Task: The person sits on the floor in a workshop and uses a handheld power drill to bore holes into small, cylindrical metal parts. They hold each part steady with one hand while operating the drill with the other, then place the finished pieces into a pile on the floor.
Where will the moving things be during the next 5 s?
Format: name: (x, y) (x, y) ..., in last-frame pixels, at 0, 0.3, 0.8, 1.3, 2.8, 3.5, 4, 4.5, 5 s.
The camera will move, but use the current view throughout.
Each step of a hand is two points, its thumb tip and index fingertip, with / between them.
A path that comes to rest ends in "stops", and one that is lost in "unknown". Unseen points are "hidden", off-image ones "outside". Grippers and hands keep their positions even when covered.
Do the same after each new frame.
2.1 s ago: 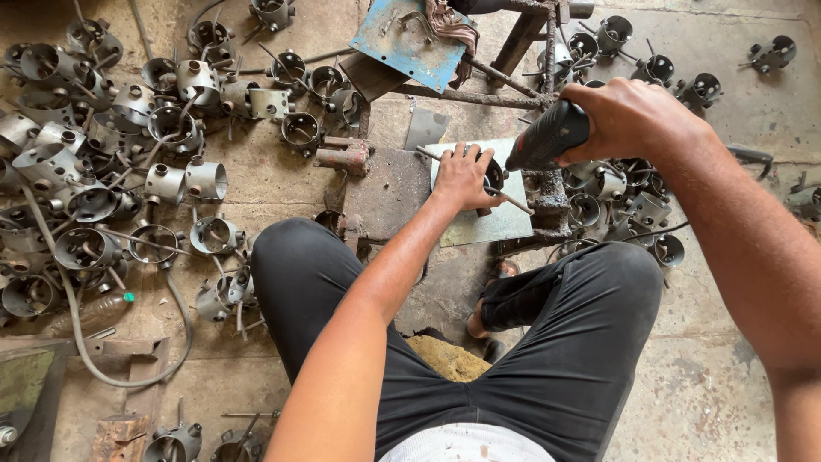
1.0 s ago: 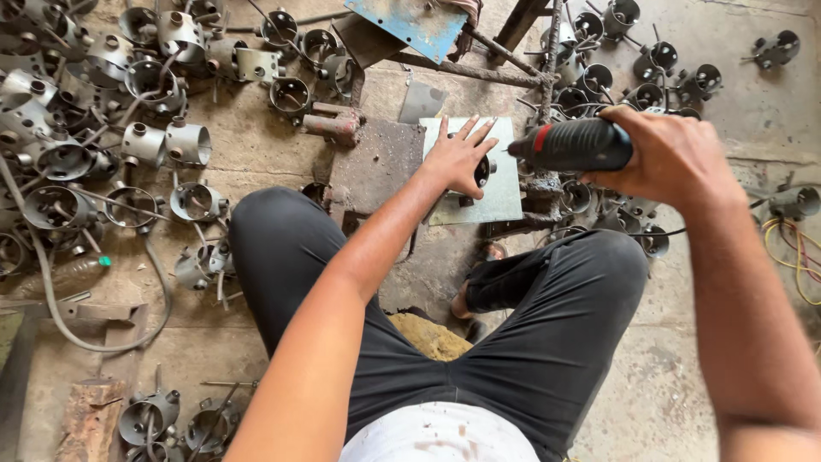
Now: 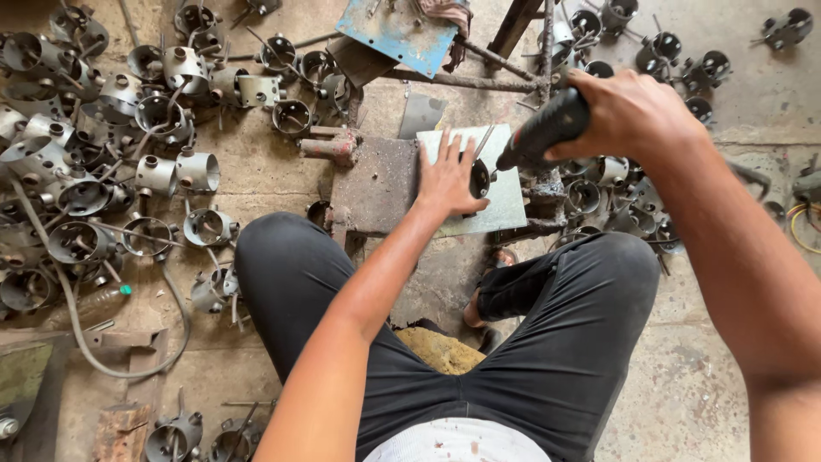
handheld power drill: (546, 128) (535, 122) (533, 127) (529, 129) (538, 127) (529, 134) stops
left hand: (485, 207)/(468, 140) (489, 203)/(452, 145) stops
right hand: (563, 157)/(572, 95) (548, 153)/(569, 99) (551, 155)/(563, 103) (554, 150)/(552, 101) (559, 149)/(565, 104) (555, 148)/(550, 104) (557, 142)/(553, 103) (563, 143)/(554, 105) (555, 144)/(560, 106)

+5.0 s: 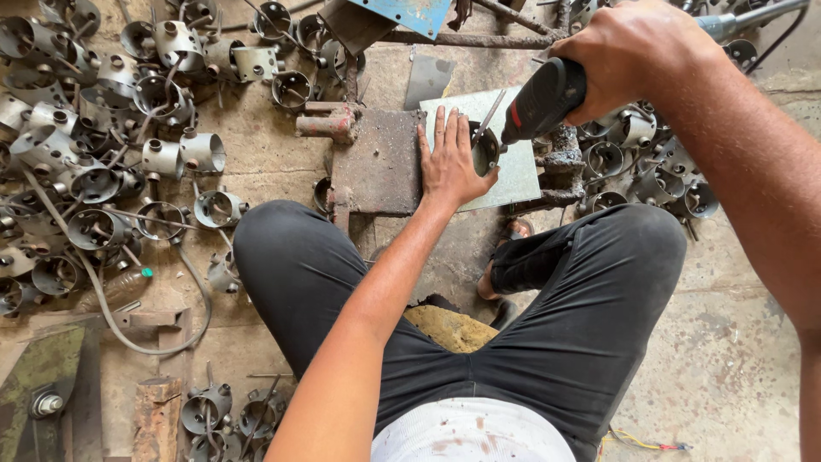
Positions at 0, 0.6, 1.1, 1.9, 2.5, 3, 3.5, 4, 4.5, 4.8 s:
handheld power drill: (544, 100) (545, 98) (542, 102) (548, 97) (543, 96) (547, 96) (605, 58) (568, 162) (543, 190) (529, 195)
cylindrical metal part with rods: (480, 149) (480, 146) (477, 151) (478, 149) (478, 148) (481, 150) (475, 144) (465, 146) (461, 145) (455, 149)
left hand: (493, 169)/(456, 116) (495, 166)/(456, 113) (492, 172)/(455, 116) (493, 170)/(454, 115) (493, 179)/(456, 112) (496, 178)/(459, 111) (498, 168)/(454, 107) (452, 125)/(433, 126) (479, 180)/(456, 111) (471, 158)/(430, 115)
right hand: (571, 115)/(576, 70) (566, 116)/(575, 65) (567, 126)/(571, 71) (593, 122)/(561, 45) (569, 121)/(572, 70) (574, 123)/(570, 72) (634, 87)/(643, 24) (583, 186)/(594, 147) (561, 221)/(550, 186) (559, 230)/(538, 189)

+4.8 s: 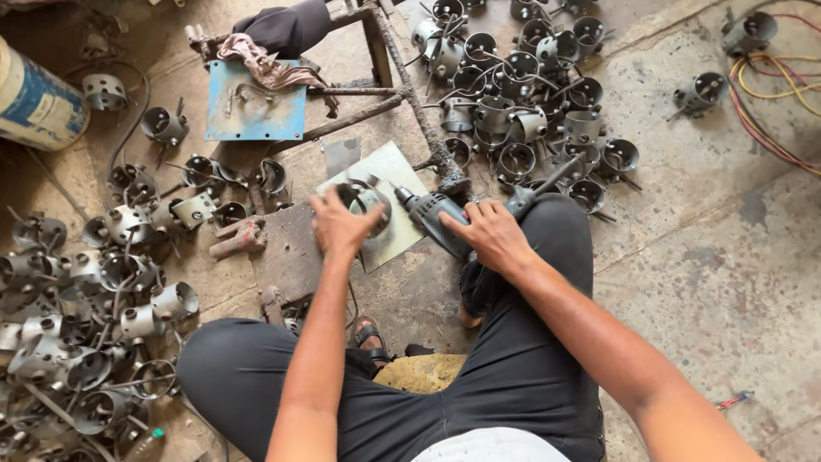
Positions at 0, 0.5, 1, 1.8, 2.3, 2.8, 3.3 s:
cylindrical metal part with rods: (364, 208) (431, 52) hidden hidden hidden hidden hidden
cylindrical metal part with rods: hidden hidden hidden (255, 356) (252, 359) (115, 298) (371, 192)
left hand: (378, 210)/(333, 191) (426, 78)/(397, 65) (189, 242)/(167, 226) (280, 360)/(261, 359) (260, 356)/(256, 358) (138, 335)/(110, 309) (380, 211)/(385, 195)
right hand: (481, 237)/(441, 212) (477, 252)/(431, 215) (477, 249)/(435, 208) (475, 237)/(445, 191) (470, 248)/(437, 203) (479, 249)/(434, 211) (465, 264)/(454, 208)

